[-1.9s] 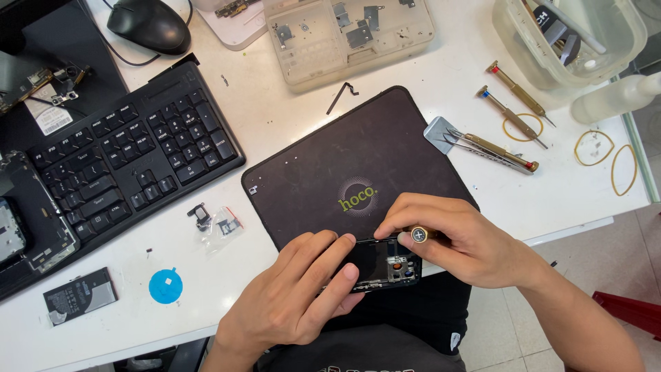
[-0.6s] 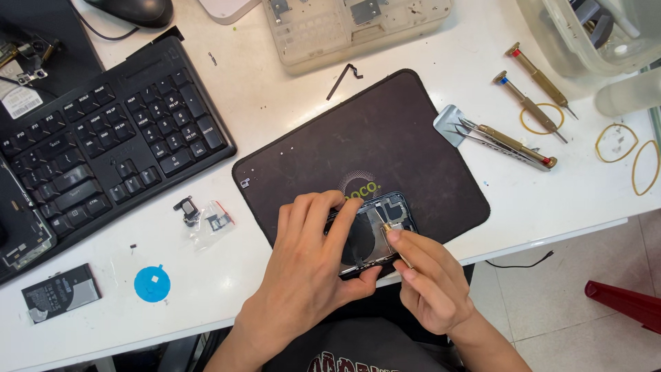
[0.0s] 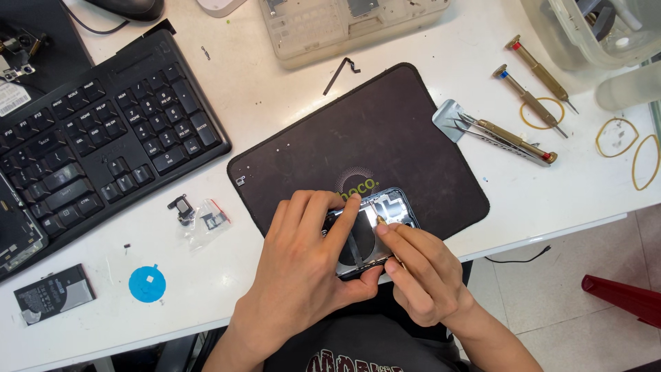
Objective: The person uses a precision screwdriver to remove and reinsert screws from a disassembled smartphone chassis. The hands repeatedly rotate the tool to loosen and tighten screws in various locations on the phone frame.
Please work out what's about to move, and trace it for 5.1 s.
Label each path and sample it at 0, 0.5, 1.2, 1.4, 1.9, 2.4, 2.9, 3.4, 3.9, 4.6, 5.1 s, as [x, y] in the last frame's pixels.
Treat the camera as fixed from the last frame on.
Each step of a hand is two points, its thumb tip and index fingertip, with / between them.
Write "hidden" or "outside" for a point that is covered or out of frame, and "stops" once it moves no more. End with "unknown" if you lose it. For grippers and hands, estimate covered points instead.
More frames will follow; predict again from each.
open smartphone chassis: [364, 234] [363, 238] [365, 239] [365, 239] [361, 242] [363, 248] [359, 251] [352, 235] [357, 233] [346, 238] [343, 236]
brass precision screwdriver with black cap: [391, 243] [389, 249] [390, 254] [390, 254] [558, 225] [390, 214] [386, 226] [401, 127] [342, 116] [358, 176] [352, 180]
tiny silver screw: [288, 145] [288, 145] [288, 145] [288, 145] [288, 145] [288, 145] [288, 145] [288, 145] [294, 150] [321, 229] [320, 228]
left hand: [373, 273]/[354, 204] [372, 277]/[355, 209] [371, 276]/[356, 205] [369, 277]/[358, 204] [360, 285]/[338, 212] [354, 285]/[339, 214] [353, 286]/[337, 218] [354, 282]/[322, 209] [356, 268]/[322, 219] [323, 234]/[304, 226] [318, 234]/[304, 231]
right hand: [390, 257]/[395, 257] [375, 267]/[375, 258] [377, 262]/[374, 252] [379, 259]/[373, 253] [540, 225]/[546, 181] [376, 225]/[368, 211] [366, 231]/[370, 216] [444, 95]/[378, 106] [328, 129]/[332, 73] [347, 190]/[353, 116] [340, 194]/[343, 127]

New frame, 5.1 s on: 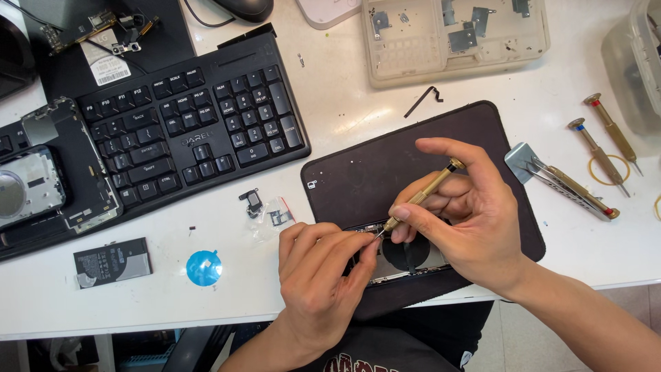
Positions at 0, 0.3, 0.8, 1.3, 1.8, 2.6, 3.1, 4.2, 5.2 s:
open smartphone chassis: [405, 249] [405, 249] [404, 249] [411, 248] [419, 242] [423, 242] stops
brass precision screwdriver with black cap: [421, 196] [419, 197] [416, 199] [461, 214] [462, 261] [444, 256] [442, 256] [436, 259] [435, 257]
tiny silver screw: [376, 237] [375, 237] [374, 236] [390, 240] hidden hidden hidden hidden hidden
left hand: [377, 243]/[368, 237] [376, 244]/[368, 238] [377, 241]/[368, 240] [406, 281]/[379, 221] [414, 278]/[403, 215] stops
right hand: [406, 208]/[421, 145] [405, 209]/[421, 148] [402, 210]/[417, 149] [448, 222]/[478, 179] [461, 274]/[488, 273] [448, 270]/[451, 269] [445, 267]/[449, 265] [429, 275]/[433, 257] [430, 275]/[426, 254]

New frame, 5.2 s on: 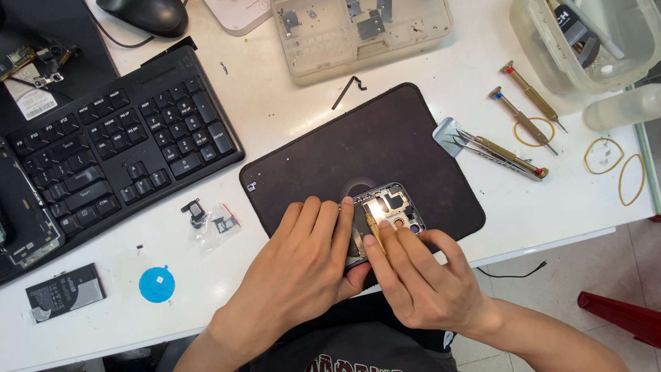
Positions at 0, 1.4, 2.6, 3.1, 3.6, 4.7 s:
open smartphone chassis: [370, 227] [368, 226] [358, 227] [359, 236] [353, 240] [351, 239]
brass precision screwdriver with black cap: [379, 238] [379, 238] [400, 236] [340, 142] [378, 199] [372, 208]
tiny silver screw: [288, 158] [288, 158] [288, 158] [290, 160] [329, 232] [329, 234]
left hand: [364, 263]/[342, 202] [364, 263]/[342, 203] [356, 265]/[346, 200] [332, 259]/[310, 220] [324, 242]/[308, 228] [324, 243]/[316, 237]
right hand: [377, 256]/[369, 236] [374, 255]/[369, 234] [420, 257]/[422, 234] [333, 146]/[328, 113] [376, 193]/[381, 150] [367, 206]/[369, 168]

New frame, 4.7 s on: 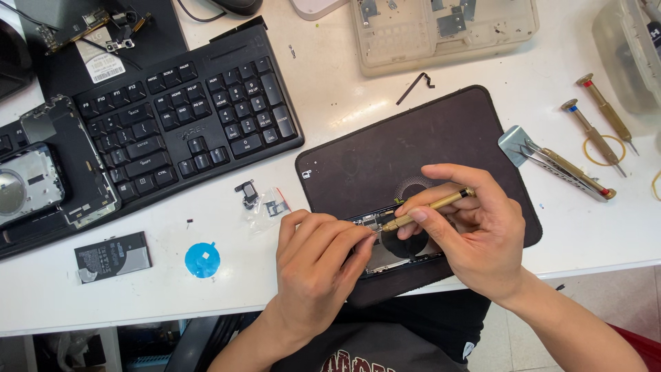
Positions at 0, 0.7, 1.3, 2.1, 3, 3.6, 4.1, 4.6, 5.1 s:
open smartphone chassis: [401, 240] [417, 230] stops
brass precision screwdriver with black cap: [426, 211] [438, 249] [428, 247] [427, 250] [425, 256] stops
left hand: [371, 241]/[366, 233] [404, 274]/[376, 214] [409, 278]/[378, 214] stops
right hand: [420, 209]/[428, 169] [436, 263]/[450, 264] [435, 269]/[430, 256] [430, 270]/[426, 255] [419, 274]/[416, 261] [416, 271]/[415, 259] [419, 269]/[415, 254] [411, 270]/[410, 256] [412, 269]/[410, 246]

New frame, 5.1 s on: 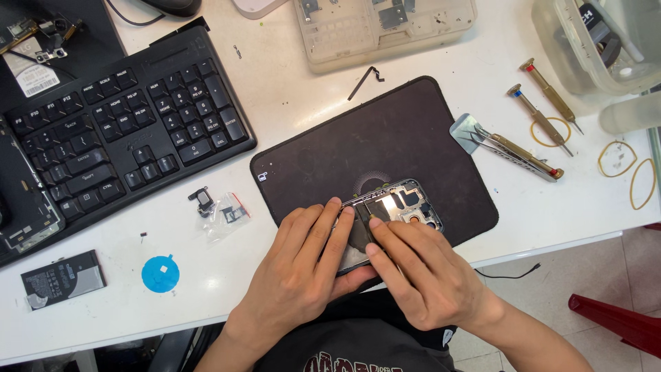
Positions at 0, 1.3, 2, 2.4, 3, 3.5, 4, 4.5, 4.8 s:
brass precision screwdriver with black cap: [389, 250] [425, 235] [428, 237] [427, 237] [398, 244] [393, 246] stops
left hand: [374, 271]/[345, 214] [371, 248]/[364, 239] [368, 246]/[364, 240] [369, 248]/[366, 242] [361, 268]/[352, 208] [368, 274]/[359, 212] stops
right hand: [378, 263]/[373, 241] [449, 225]/[436, 199] [445, 229]/[435, 203] [441, 229]/[430, 205] [397, 263]/[409, 257] [392, 253]/[397, 250] [388, 254]/[393, 250] [386, 255]/[385, 248] [378, 260]/[385, 248]

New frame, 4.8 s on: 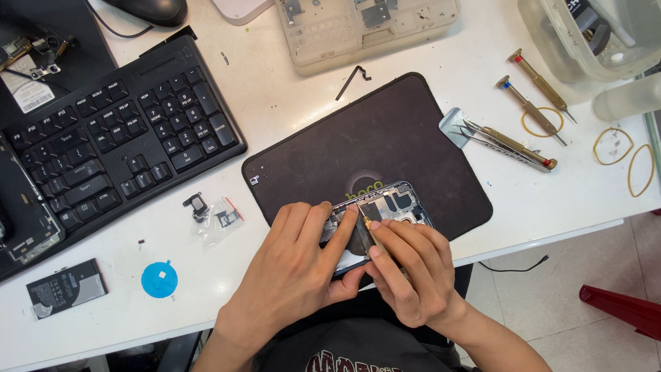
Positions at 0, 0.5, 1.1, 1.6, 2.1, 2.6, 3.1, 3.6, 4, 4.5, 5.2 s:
open smartphone chassis: [374, 228] [373, 229] [373, 230] [373, 230] [372, 230] [371, 232] [372, 229] [371, 229] [370, 231] [369, 232] [359, 263]
brass precision screwdriver with black cap: [381, 245] [380, 246] [381, 247] [379, 246] [378, 249] [375, 249] [377, 247] [376, 246] [376, 248] [382, 255] [402, 221]
left hand: [361, 272]/[349, 210] [360, 272]/[350, 211] [360, 272]/[349, 211] [360, 272]/[349, 211] [359, 272]/[348, 210] [360, 274]/[346, 214] [358, 270]/[346, 211] [359, 270]/[345, 210] [358, 271]/[346, 212] [356, 275]/[346, 214] [341, 291]/[338, 241]
right hand: [371, 259]/[376, 247] [381, 261]/[376, 247] [374, 261]/[374, 245] [375, 259]/[371, 247] [376, 261]/[372, 243] [371, 261]/[366, 245] [372, 260]/[367, 239] [371, 258]/[366, 239] [372, 259]/[366, 240] [387, 276]/[382, 262] [391, 235]/[373, 219]

